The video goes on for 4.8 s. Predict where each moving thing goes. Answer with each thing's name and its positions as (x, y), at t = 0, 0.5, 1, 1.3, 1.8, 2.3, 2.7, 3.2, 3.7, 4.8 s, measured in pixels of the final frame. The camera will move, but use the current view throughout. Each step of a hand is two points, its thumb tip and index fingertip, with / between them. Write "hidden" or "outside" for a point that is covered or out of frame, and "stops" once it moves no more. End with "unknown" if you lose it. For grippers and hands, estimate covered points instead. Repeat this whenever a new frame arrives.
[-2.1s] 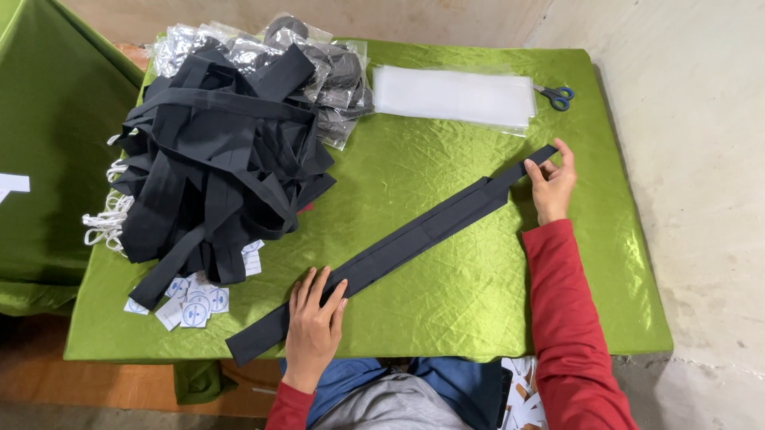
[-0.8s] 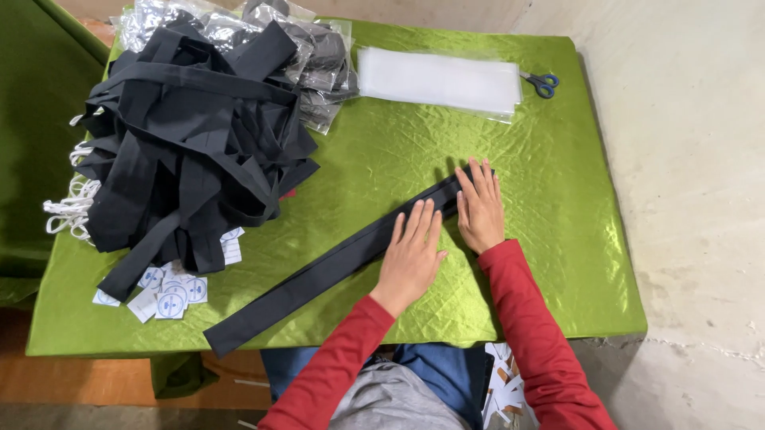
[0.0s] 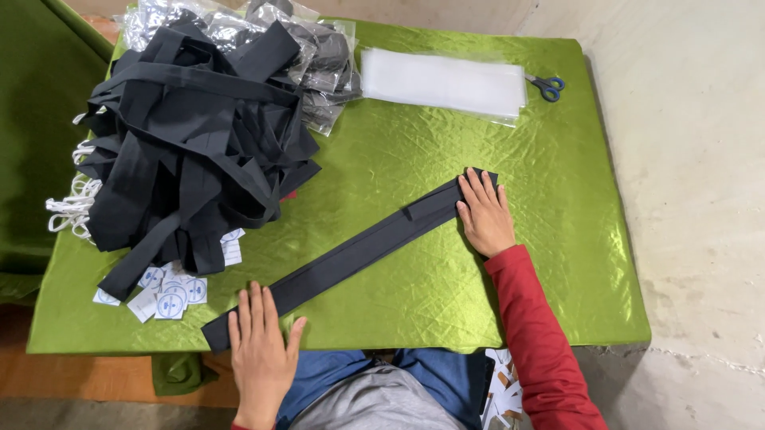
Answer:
left hand: (304, 321)/(264, 288) (405, 271)/(385, 230) (420, 226)/(424, 209) (420, 236)/(430, 220) (421, 238)/(430, 226) (422, 237)/(430, 226) (421, 237)/(428, 226) (423, 237)/(430, 225) (378, 274)/(379, 243) (243, 320)/(212, 303)
right hand: (459, 204)/(460, 177) (474, 199)/(469, 173) (477, 198)/(480, 177) (480, 193)/(481, 177) (443, 213)/(443, 187) (424, 228)/(408, 207) (492, 195)/(497, 175) (492, 213)/(503, 191) (449, 228)/(446, 203) (330, 318)/(323, 292)

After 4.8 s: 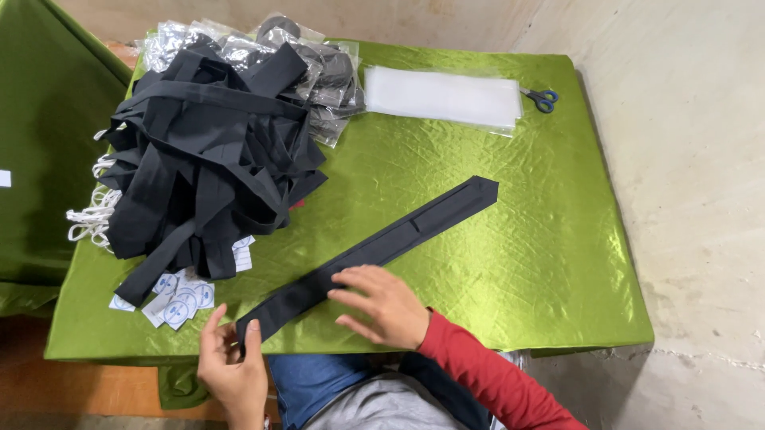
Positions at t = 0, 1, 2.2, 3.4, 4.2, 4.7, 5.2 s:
black necktie: (368, 254) (431, 222) (445, 238) (422, 234) (420, 238) stops
left hand: (252, 323)/(223, 307) (404, 287)/(402, 254) (448, 213)/(431, 192) (413, 208)/(416, 182) (412, 212)/(415, 186) (411, 214)/(412, 185) (431, 208)/(427, 177)
right hand: (337, 320)/(330, 294) (473, 185)/(477, 182) (464, 203)/(481, 177) (423, 178)/(422, 191) (424, 176)/(425, 185) (470, 160)/(434, 168) (441, 176)/(435, 192)

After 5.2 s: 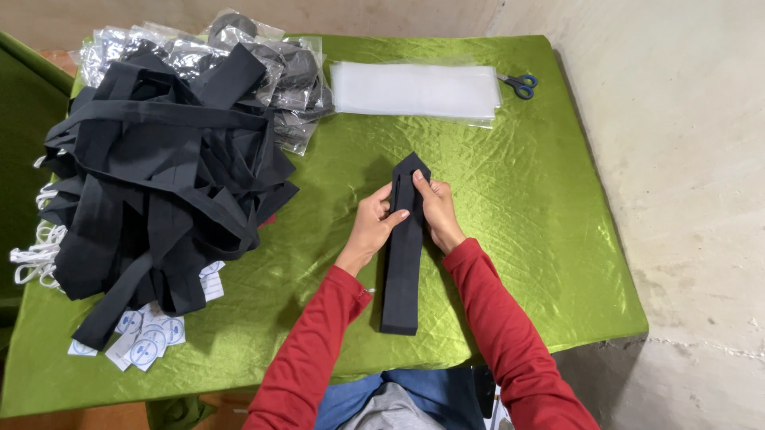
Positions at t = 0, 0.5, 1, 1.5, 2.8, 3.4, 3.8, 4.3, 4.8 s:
black necktie: (405, 247) (398, 248) (397, 244) (405, 221) (415, 220) (412, 221) (415, 224) (417, 225) (411, 217)
left hand: (411, 211)/(404, 178) (413, 211)/(405, 181) (368, 184)/(394, 178) (408, 222)/(402, 183) (424, 237)/(421, 221) (391, 238)/(380, 222) (433, 316)/(433, 297) (420, 255)/(414, 255) (399, 209)/(384, 187)
right hand: (421, 174)/(415, 192) (419, 174)/(414, 197) (417, 170)/(410, 194) (427, 171)/(424, 186) (419, 175)/(416, 191) (421, 175)/(415, 190) (415, 176)/(411, 192) (412, 174)/(406, 193) (414, 175)/(403, 181)

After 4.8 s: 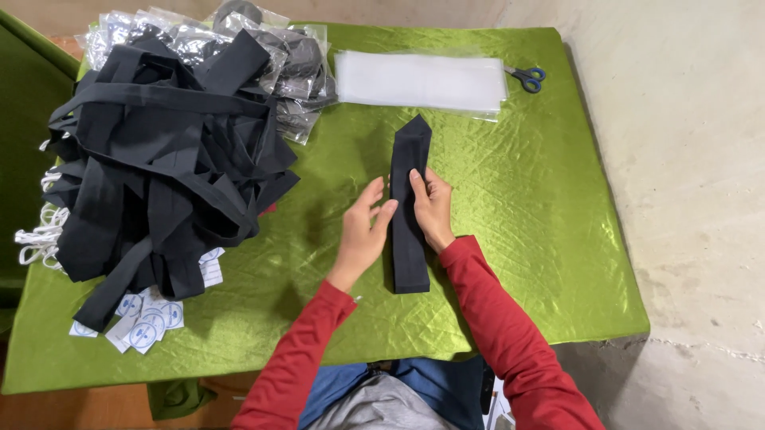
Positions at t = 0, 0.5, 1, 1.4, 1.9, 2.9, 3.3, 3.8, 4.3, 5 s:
black necktie: (408, 209) (391, 213) (388, 215) (404, 216) (406, 229) (390, 241) stops
left hand: (395, 200)/(382, 179) (387, 189)/(391, 173) (404, 209)/(399, 190) (416, 248)/(425, 231) (414, 318)/(436, 330) (391, 195)/(392, 195) (392, 197)/(390, 199) (375, 184)/(386, 191) (375, 184)/(385, 178) (381, 188)/(388, 185)
right hand: (412, 167)/(401, 173) (429, 175)/(398, 149) (405, 180)/(402, 169) (408, 174)/(406, 176) (406, 173)/(403, 169) (426, 162)/(411, 185) (407, 176)/(408, 183) (404, 176)/(406, 171) (401, 176)/(405, 174) (420, 166)/(414, 187)

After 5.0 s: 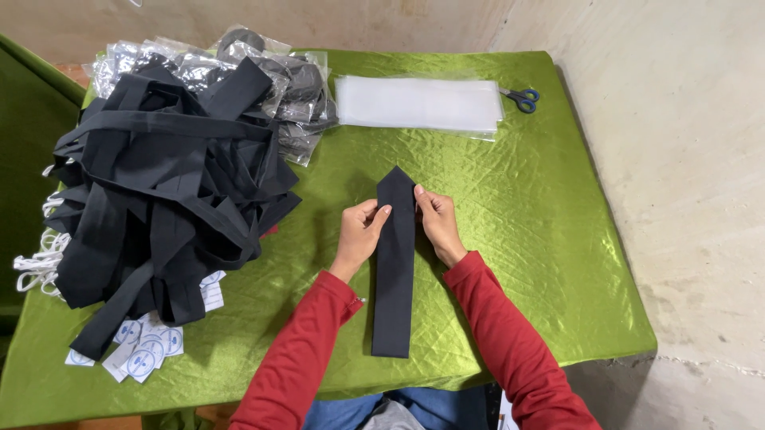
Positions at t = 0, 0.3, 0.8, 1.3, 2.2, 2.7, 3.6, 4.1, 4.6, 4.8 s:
small white label with blue logo: (212, 296) (212, 296) (212, 296) (212, 296) (212, 296) (260, 279) (341, 249) (400, 204) stops
left hand: (381, 209)/(387, 207) (388, 214)/(394, 212) (387, 212)/(394, 213) (388, 213)/(396, 214) (387, 207)/(393, 200) (235, 299)/(228, 291) (328, 250)/(324, 236) (389, 201)/(385, 190) (393, 200)/(377, 184) (396, 205)/(384, 186)
right hand: (419, 187)/(413, 209) (420, 186)/(412, 204) (420, 185)/(415, 214) (426, 186)/(419, 211) (404, 191)/(402, 201) (407, 201)/(405, 206) (408, 204)/(414, 176) (415, 197)/(408, 194) (402, 203)/(406, 195) (401, 205)/(412, 195)

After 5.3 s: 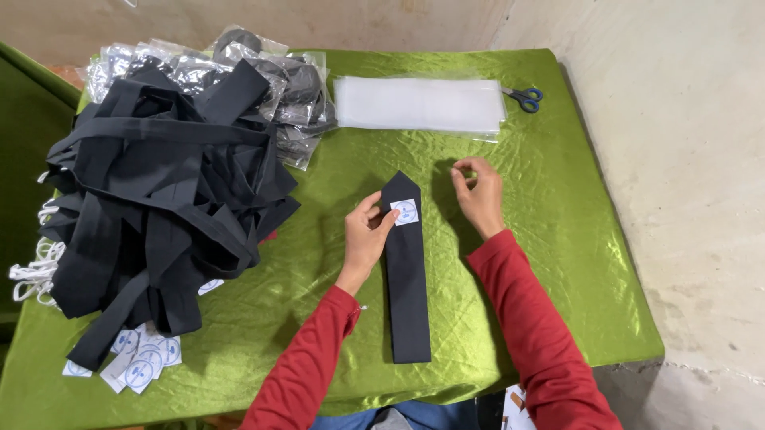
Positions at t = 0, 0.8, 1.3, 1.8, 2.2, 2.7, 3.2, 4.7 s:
black necktie: (408, 270) (408, 277) (408, 290) stops
small white label with blue logo: (404, 211) (404, 220) (400, 230) (400, 230) (400, 230) (400, 230) (400, 230) (397, 236)
clear plastic sleeve: hidden (437, 116) (439, 110) (413, 127) (397, 134) (383, 131) (376, 129) (382, 128)
left hand: (396, 213)/(385, 191) (397, 223)/(387, 192) (389, 212)/(369, 188) (396, 188)/(386, 169) (378, 178)/(368, 166) (388, 184)/(369, 163) (388, 190)/(369, 164) (370, 193)/(374, 188)
right hand: (453, 171)/(454, 166) (480, 153)/(481, 148) (444, 159)/(444, 152) (408, 176)/(398, 169) (394, 193)/(403, 176) (410, 179)/(409, 180) (409, 182)/(410, 180) (395, 237)/(410, 209)

